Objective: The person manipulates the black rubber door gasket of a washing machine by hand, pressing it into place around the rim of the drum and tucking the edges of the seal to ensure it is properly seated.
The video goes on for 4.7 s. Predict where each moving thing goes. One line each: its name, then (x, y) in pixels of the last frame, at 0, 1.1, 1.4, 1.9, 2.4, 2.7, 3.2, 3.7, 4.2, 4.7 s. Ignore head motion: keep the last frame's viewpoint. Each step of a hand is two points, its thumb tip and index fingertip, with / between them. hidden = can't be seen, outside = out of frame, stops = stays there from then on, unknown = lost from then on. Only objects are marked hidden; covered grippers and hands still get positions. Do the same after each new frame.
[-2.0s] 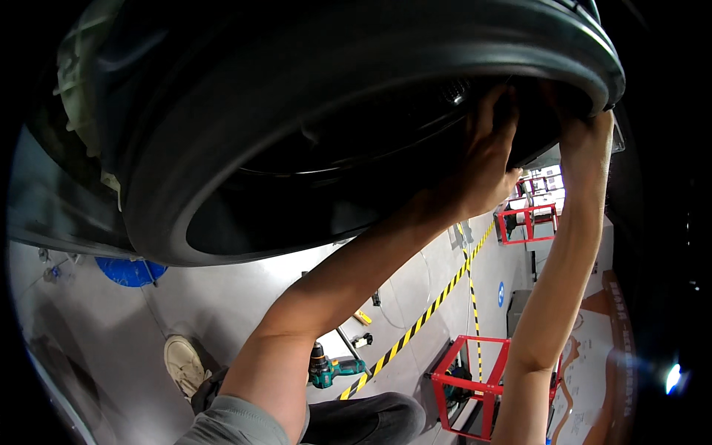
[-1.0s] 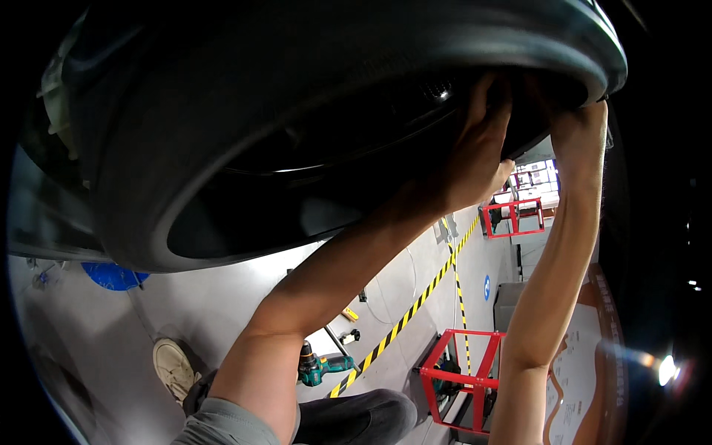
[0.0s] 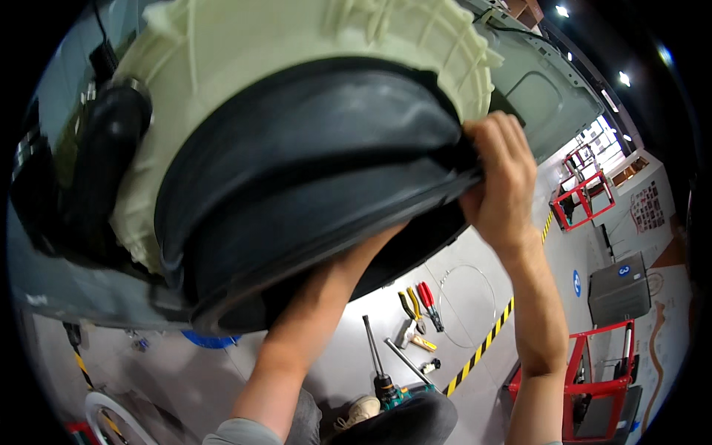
black rubber door gasket: (323, 184) (317, 220) (317, 219) (318, 210) (305, 193) (305, 197) (321, 180) (336, 186) (314, 206) (304, 224)
left hand: (424, 156)/(417, 134) (410, 182)/(395, 150) (409, 185)/(396, 152) (408, 185)/(397, 154) (422, 170)/(413, 141) (406, 169)/(399, 140) (409, 160)/(398, 130) (426, 152)/(413, 126) (451, 141)/(439, 115) (434, 172)/(425, 146)
right hand: (473, 169)/(469, 136) (437, 158)/(445, 138) (437, 161)/(444, 135) (444, 149)/(451, 123) (433, 153)/(446, 123) (439, 139)/(449, 120) (461, 162)/(466, 131) (479, 154)/(482, 114) (481, 152)/(482, 116) (484, 165)/(499, 123)

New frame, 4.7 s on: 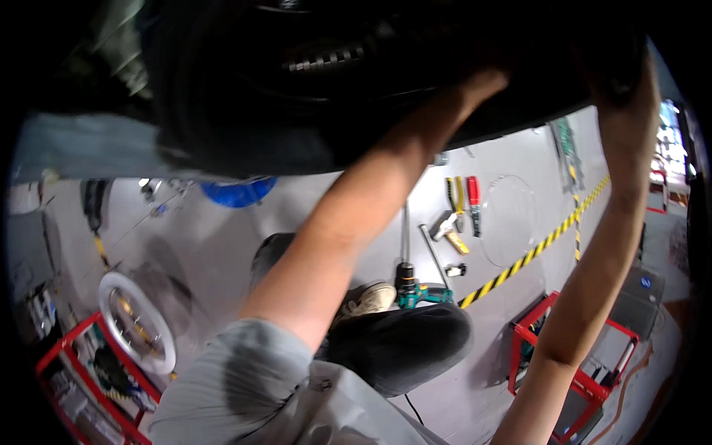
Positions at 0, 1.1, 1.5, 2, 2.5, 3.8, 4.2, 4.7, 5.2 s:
black rubber door gasket: (356, 67) (344, 62) (474, 6) (369, 24) outside (332, 5) (326, 18) outside (408, 47)
left hand: (521, 51)/(514, 21) (447, 85)/(442, 65) (578, 191)/(554, 184) (559, 7)/outside (569, 14)/(560, 5) (573, 68)/outside (552, 63)/outside (560, 31)/outside unknown
right hand: (589, 52)/(611, 18) (619, 134)/(630, 124) (622, 148)/(607, 150) (556, 48)/(548, 80) (569, 38)/(543, 41) (534, 25)/(520, 37) (527, 28)/(523, 41) (522, 29)/(509, 27) (540, 25)/(529, 23)

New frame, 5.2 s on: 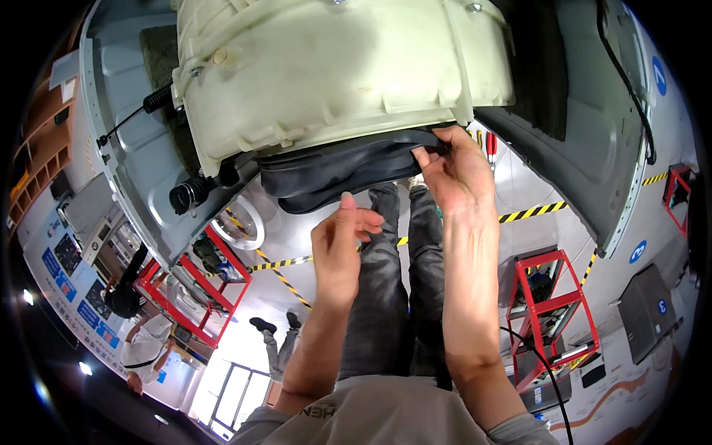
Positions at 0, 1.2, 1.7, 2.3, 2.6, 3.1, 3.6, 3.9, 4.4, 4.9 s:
black rubber door gasket: (347, 165) (359, 177) (361, 173) (366, 170) (333, 169) (335, 169) (332, 166) stops
left hand: (339, 195)/(366, 214) (325, 181)/(352, 155) (317, 159)/(343, 144) (329, 154)/(341, 142) (345, 161)/(341, 143) (349, 160)/(350, 145) (347, 151)/(349, 144) (351, 148)/(347, 140) (346, 144)/(349, 136) (346, 140)/(348, 130)
right hand: (438, 126)/(436, 119) (382, 171)/(381, 153) (391, 172)/(376, 153) (393, 179)/(370, 152) (394, 171)/(374, 150) (398, 170)/(376, 147) (405, 165)/(379, 147) (403, 161)/(379, 143) (404, 157)/(378, 141) (401, 155)/(379, 142)

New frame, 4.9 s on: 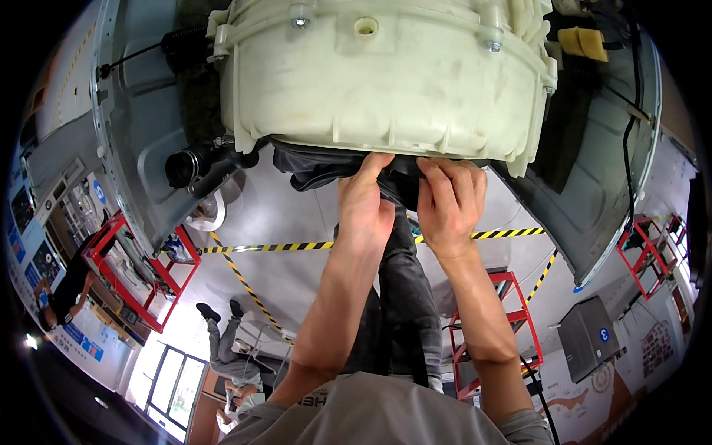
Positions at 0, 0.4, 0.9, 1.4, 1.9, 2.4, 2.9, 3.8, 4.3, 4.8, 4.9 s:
black rubber door gasket: (354, 165) (394, 182) (394, 183) (364, 174) (354, 169) (354, 166) (354, 162) (338, 164) (342, 159) stops
left hand: (382, 148)/(382, 138) (376, 158)/(382, 151) (372, 168)/(371, 147) (385, 173)/(379, 146) (400, 174)/(395, 147) (404, 173)/(400, 147) (407, 169)/(404, 146) (354, 152)/(358, 138) (376, 155)/(366, 140) (372, 148)/(372, 140) (372, 146)/(367, 134)
right hand: (432, 177)/(425, 162) (451, 179)/(466, 175) (460, 160)/(454, 180) (415, 172)/(432, 158) (391, 157)/(414, 153) (398, 151)/(417, 154) (399, 146)/(410, 149) (387, 154)/(406, 164) (394, 149)/(412, 165) (405, 152)/(425, 161) (402, 149)/(422, 164)

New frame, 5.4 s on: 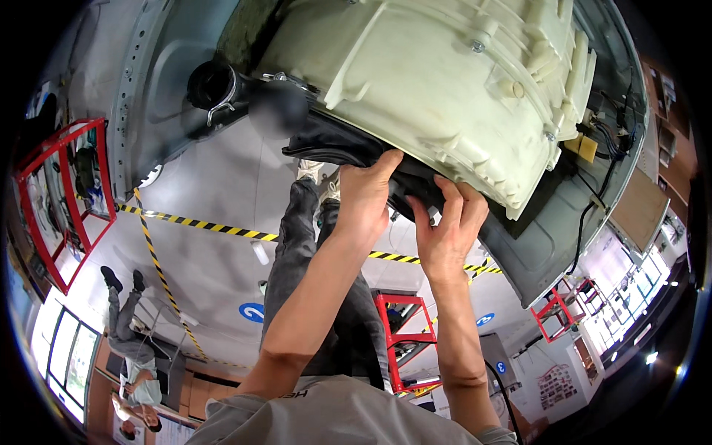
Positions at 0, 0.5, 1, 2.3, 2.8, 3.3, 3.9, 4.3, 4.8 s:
black rubber door gasket: (365, 150) (359, 154) (367, 161) (367, 163) (370, 160) (357, 133) (352, 122) (351, 129) (345, 132)
left hand: (401, 148)/(398, 140) (379, 150)/(385, 147) (365, 128)/(339, 131) (364, 145)/(349, 123) (368, 141)/(348, 118) (379, 137)/(348, 118) (392, 125)/(362, 122) (386, 137)/(345, 108) (380, 138)/(370, 115)
right hand: (414, 198)/(440, 176) (401, 192)/(415, 158) (409, 188)/(395, 162) (393, 184)/(386, 158) (386, 161)/(395, 160) (402, 148)/(397, 139) (406, 131)/(410, 124) (393, 141)/(399, 132) (400, 135)/(391, 119)

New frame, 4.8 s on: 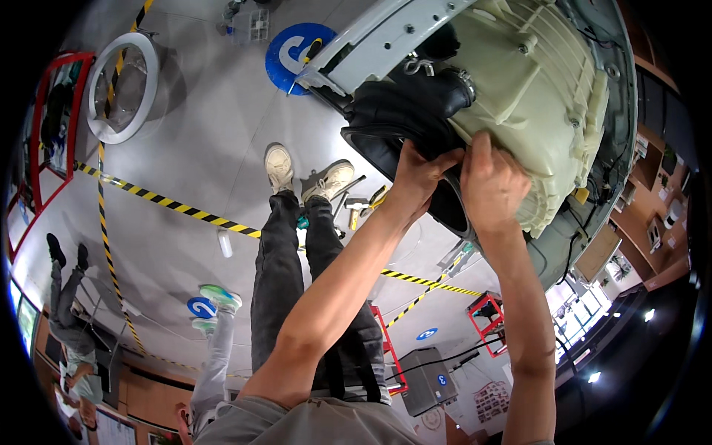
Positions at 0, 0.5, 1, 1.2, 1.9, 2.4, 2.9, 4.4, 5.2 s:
black rubber door gasket: (428, 136) (438, 138) (419, 148) (417, 156) (408, 155) (410, 154) (411, 150) (413, 161) (389, 161)
left hand: (463, 152)/(456, 130) (469, 146)/(458, 127) (395, 120)/(413, 128) (399, 119)/(418, 122) (364, 128)/(344, 130) (373, 104)/(379, 87) (381, 115)/(387, 96) (382, 113)/(389, 97) (369, 100)/(371, 90)
right hand: (479, 155)/(480, 140) (488, 189)/(496, 162) (448, 148)/(449, 130) (446, 150)/(439, 126) (446, 153)/(438, 127) (446, 150)/(439, 126) (444, 151)/(440, 126) (452, 158)/(452, 133) (383, 124)/(385, 94)

